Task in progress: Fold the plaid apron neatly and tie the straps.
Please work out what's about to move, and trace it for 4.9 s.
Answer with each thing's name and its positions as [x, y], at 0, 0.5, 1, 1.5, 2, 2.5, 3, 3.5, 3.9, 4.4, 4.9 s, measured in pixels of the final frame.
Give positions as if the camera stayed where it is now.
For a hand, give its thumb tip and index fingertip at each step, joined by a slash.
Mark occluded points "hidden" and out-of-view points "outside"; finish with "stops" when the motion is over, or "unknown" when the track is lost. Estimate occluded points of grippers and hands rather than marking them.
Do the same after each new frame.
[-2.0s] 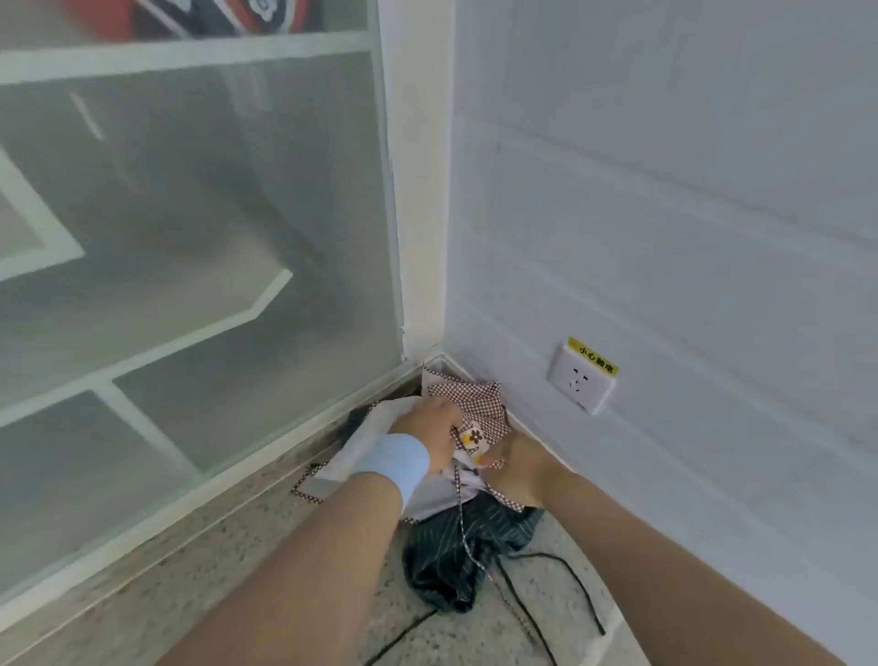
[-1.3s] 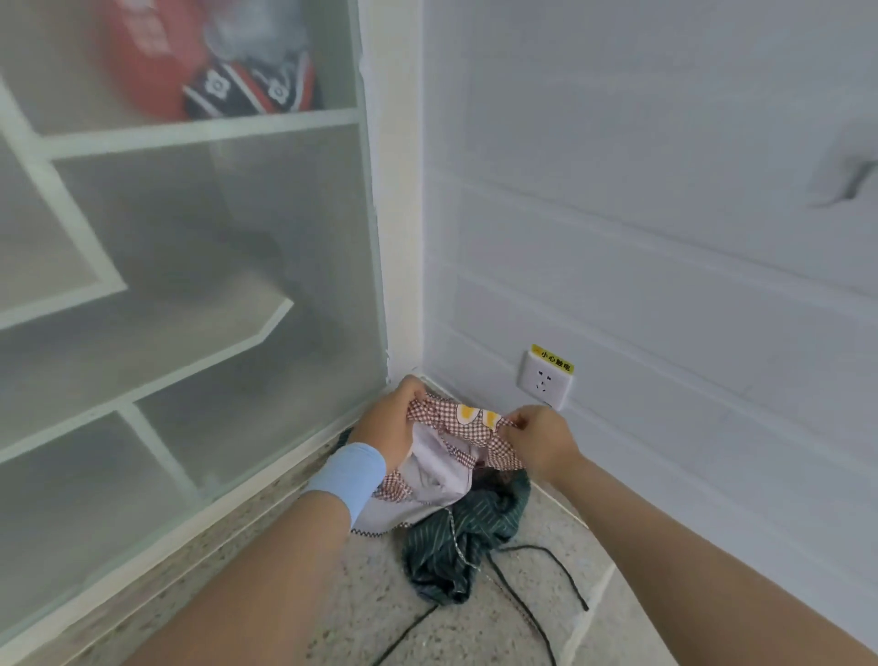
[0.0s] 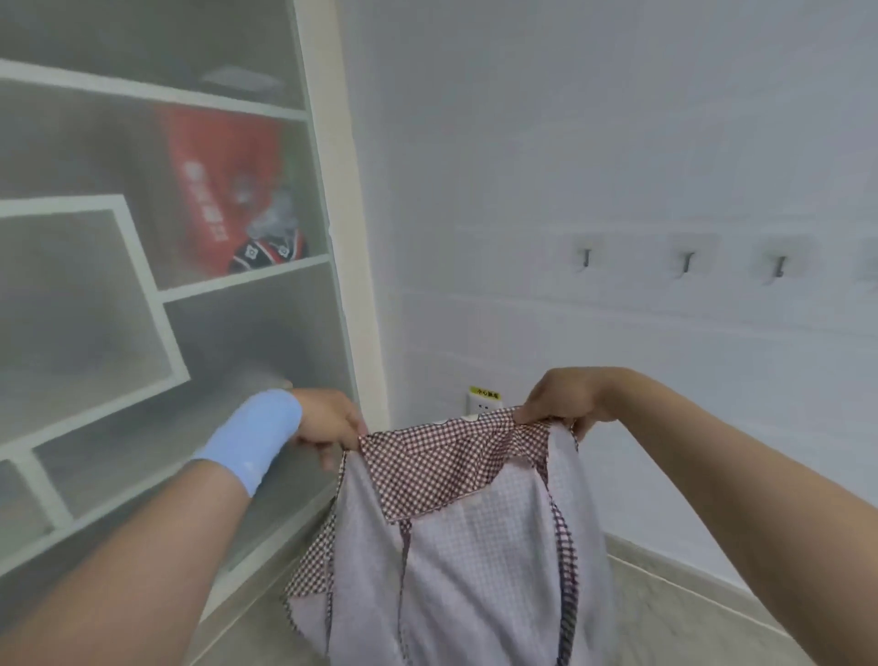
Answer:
red plaid apron: [460, 542] [465, 574] [471, 655] outside [473, 665] outside outside outside stops
pile of green striped aprons: [413, 456] [413, 456] [413, 456] [413, 456] [413, 456] [413, 456] [413, 456] [413, 470] [399, 459] [392, 463] [387, 451]
left hand: [355, 450]/[360, 457] [390, 448]/[397, 450] [426, 562]/[430, 556] [450, 580]/[455, 567] [431, 532]/[438, 534] [431, 554]/[426, 567] [439, 556]/[441, 562] [440, 548]/[440, 522] [395, 476]/[403, 467] [404, 522]/[408, 496] [390, 469]/[401, 451]
right hand: [513, 418]/[522, 424] [501, 430]/[505, 444] [500, 574]/[500, 535] [536, 598]/[537, 581] [495, 518]/[504, 525] [504, 566]/[516, 584] [483, 546]/[491, 548] [458, 549]/[451, 516] [430, 478]/[429, 486] [431, 490]/[428, 458] [416, 503]/[403, 475]

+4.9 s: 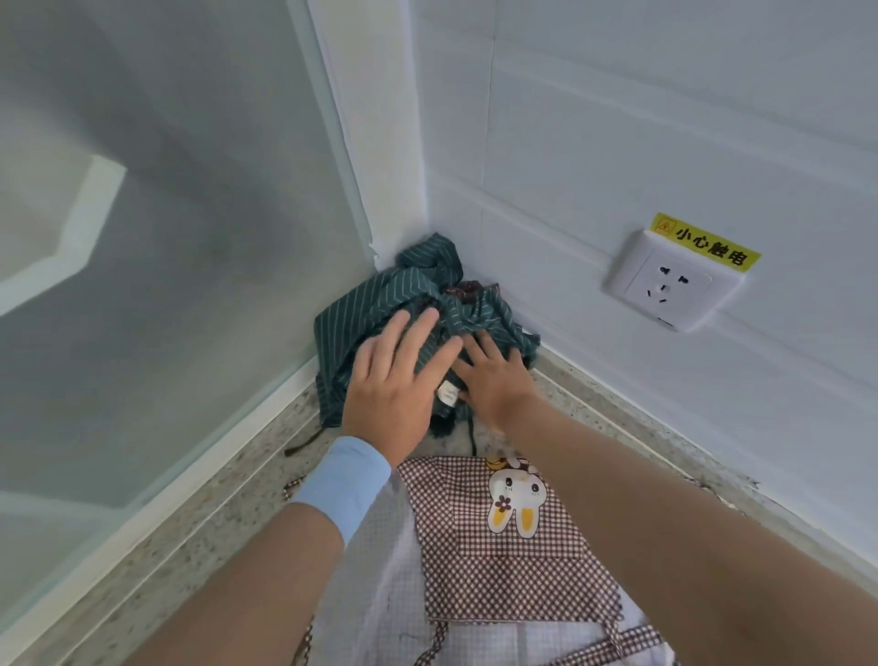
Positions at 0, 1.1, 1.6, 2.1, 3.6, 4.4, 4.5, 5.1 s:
red plaid apron: [487, 577] [519, 593] [506, 589] [509, 600] [511, 633] [524, 625] [522, 622] [566, 622]
left hand: [421, 367]/[446, 333] [463, 514]/[470, 456] [461, 512]/[452, 457] outside outside outside outside outside
right hand: [465, 391]/[445, 342] [603, 462]/[603, 460] [568, 541]/[567, 485] outside outside outside outside outside

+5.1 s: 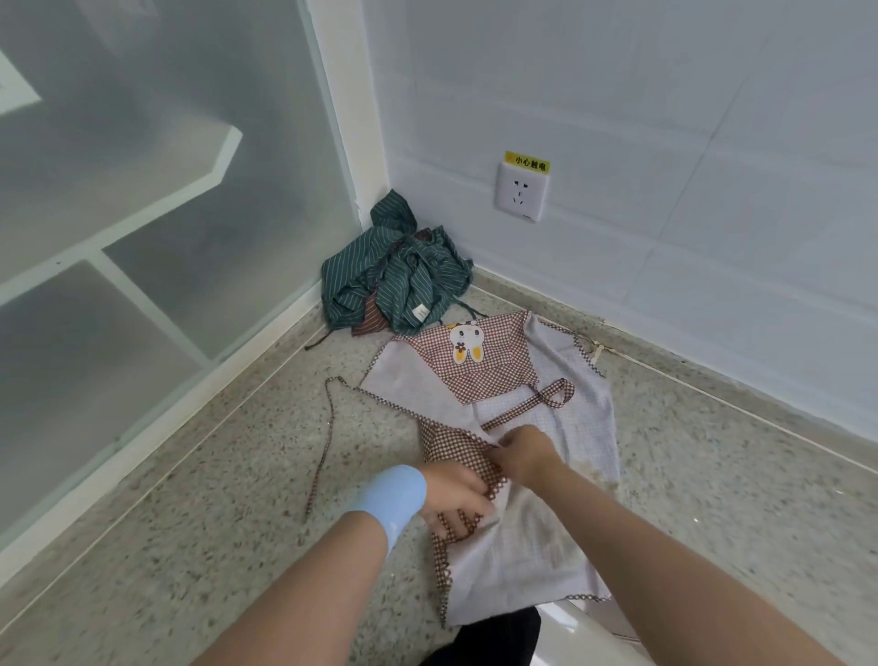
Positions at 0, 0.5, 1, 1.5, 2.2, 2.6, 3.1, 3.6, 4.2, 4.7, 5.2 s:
red plaid apron: [505, 433] [511, 427] [500, 411] [497, 421] [498, 409] [499, 397] [496, 402] [494, 397] [506, 420] [514, 463] [521, 490]
left hand: [493, 511]/[484, 489] [391, 409]/[387, 377] [380, 395]/[380, 400] [414, 349]/[411, 326] [430, 352]/[432, 324] [436, 293]/[432, 303] [440, 331]/[448, 321] [449, 352]/[454, 336] [463, 443]/[461, 449] [496, 591]/[473, 578] outside/[494, 644]
right hand: [490, 452]/[505, 465] [441, 428]/[421, 393] [400, 402]/[408, 360] [487, 335]/[481, 329] [474, 340]/[473, 350] [494, 294]/[490, 300] [476, 323]/[494, 344] [498, 339]/[494, 316] [498, 445]/[485, 445] [517, 521]/[497, 527] [577, 592]/[555, 565]

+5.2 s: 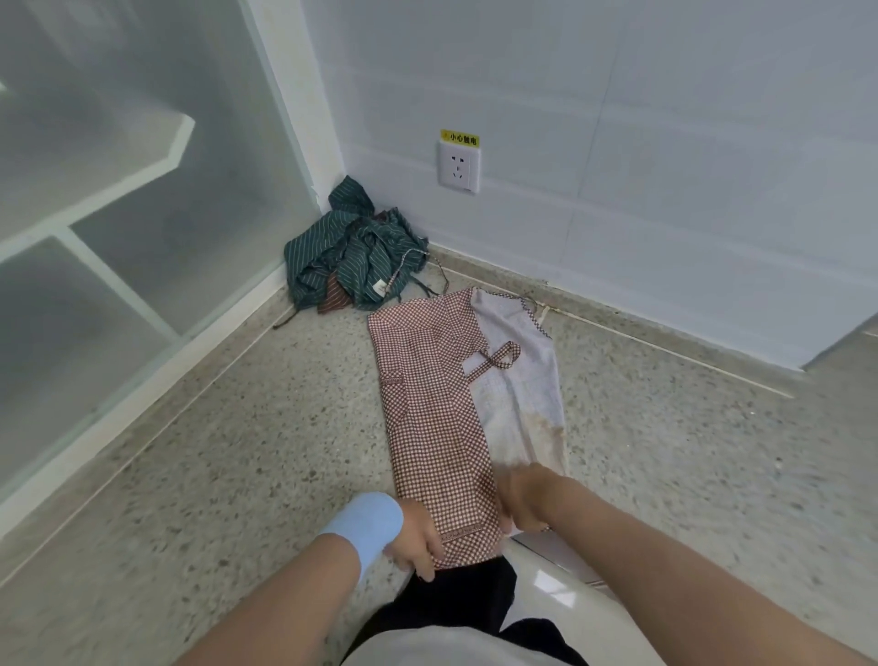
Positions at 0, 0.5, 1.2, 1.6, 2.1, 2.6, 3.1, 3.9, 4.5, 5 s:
red plaid apron: [466, 426] [466, 424] [469, 400] [445, 393] [436, 401] [433, 383] [431, 384] [433, 388] [438, 369] [445, 379]
left hand: [438, 576]/[445, 557] [435, 428]/[442, 391] [476, 348]/[470, 334] [442, 324]/[429, 331] [416, 349]/[424, 339] [418, 314]/[427, 321] [395, 316]/[395, 328] [397, 355]/[397, 338] [385, 295]/[387, 297] [425, 361]/[434, 344]
right hand: [518, 507]/[501, 490] [507, 410]/[490, 387] [508, 345]/[517, 347] [441, 349]/[457, 316] [468, 352]/[474, 343] [430, 314]/[427, 331] [406, 308]/[391, 309] [440, 326]/[434, 309] [463, 282]/[452, 280] [458, 339]/[442, 332]

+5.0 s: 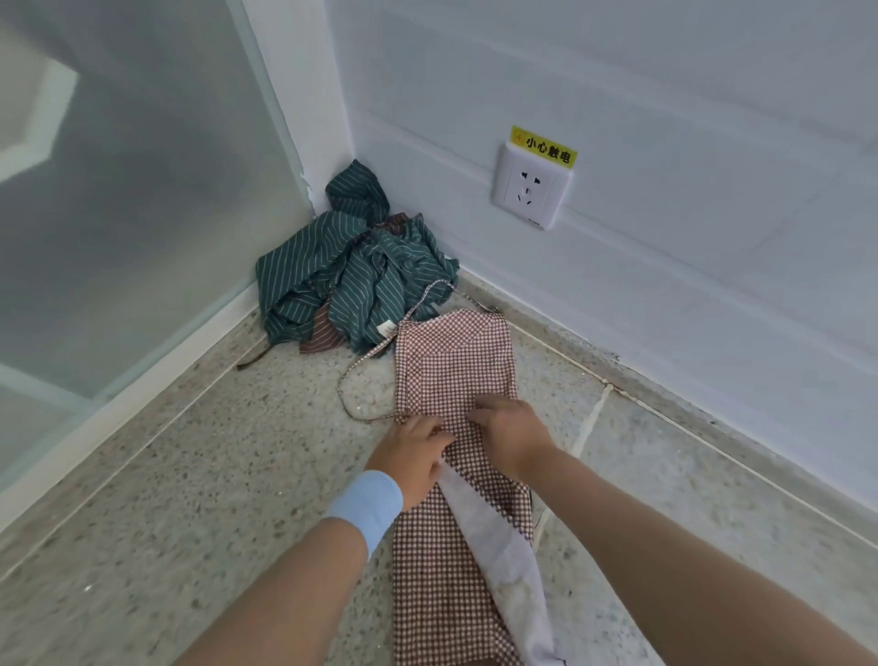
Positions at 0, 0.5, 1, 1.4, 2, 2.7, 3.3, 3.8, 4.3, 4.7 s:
red plaid apron: [464, 488] [467, 509] [468, 550] [458, 569] [461, 586] [462, 585] [447, 602] [425, 626] [435, 597] [431, 635]
left hand: [439, 458]/[454, 429] [475, 622]/[474, 599] outside outside outside outside outside outside outside outside
right hand: [487, 431]/[465, 410] [529, 584]/[533, 547] [525, 642]/[545, 644] outside outside outside outside outside/[313, 664] outside outside

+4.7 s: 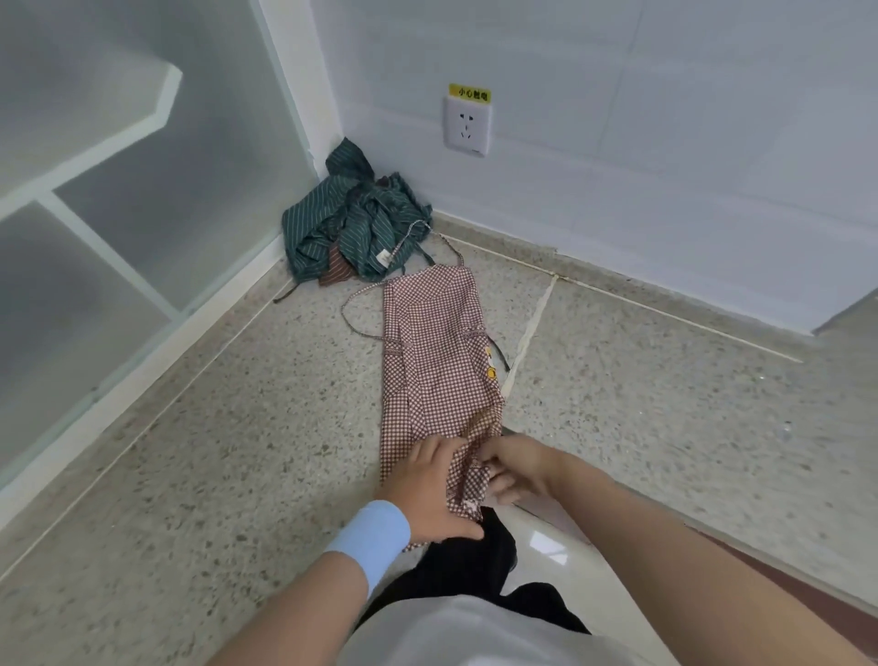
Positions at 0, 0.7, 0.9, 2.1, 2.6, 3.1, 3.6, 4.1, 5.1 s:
red plaid apron: [439, 398] [439, 342] [439, 326] [443, 314] [458, 352] [465, 355] [450, 360] [457, 347] [442, 333]
left hand: [481, 529]/[464, 441] [427, 365]/[430, 358] [412, 293]/[421, 277] [447, 391]/[440, 347] [429, 352]/[428, 356] [463, 367]/[462, 344] [425, 367]/[416, 343] [461, 387]/[443, 380] [454, 349]/[461, 329]
right hand: [480, 458]/[473, 468] [474, 340]/[472, 340] [473, 298]/[470, 304] [485, 355]/[480, 357] [492, 323]/[491, 329] [477, 312]/[473, 305] [473, 347]/[467, 321] [487, 378]/[484, 361] [481, 313]/[481, 306]

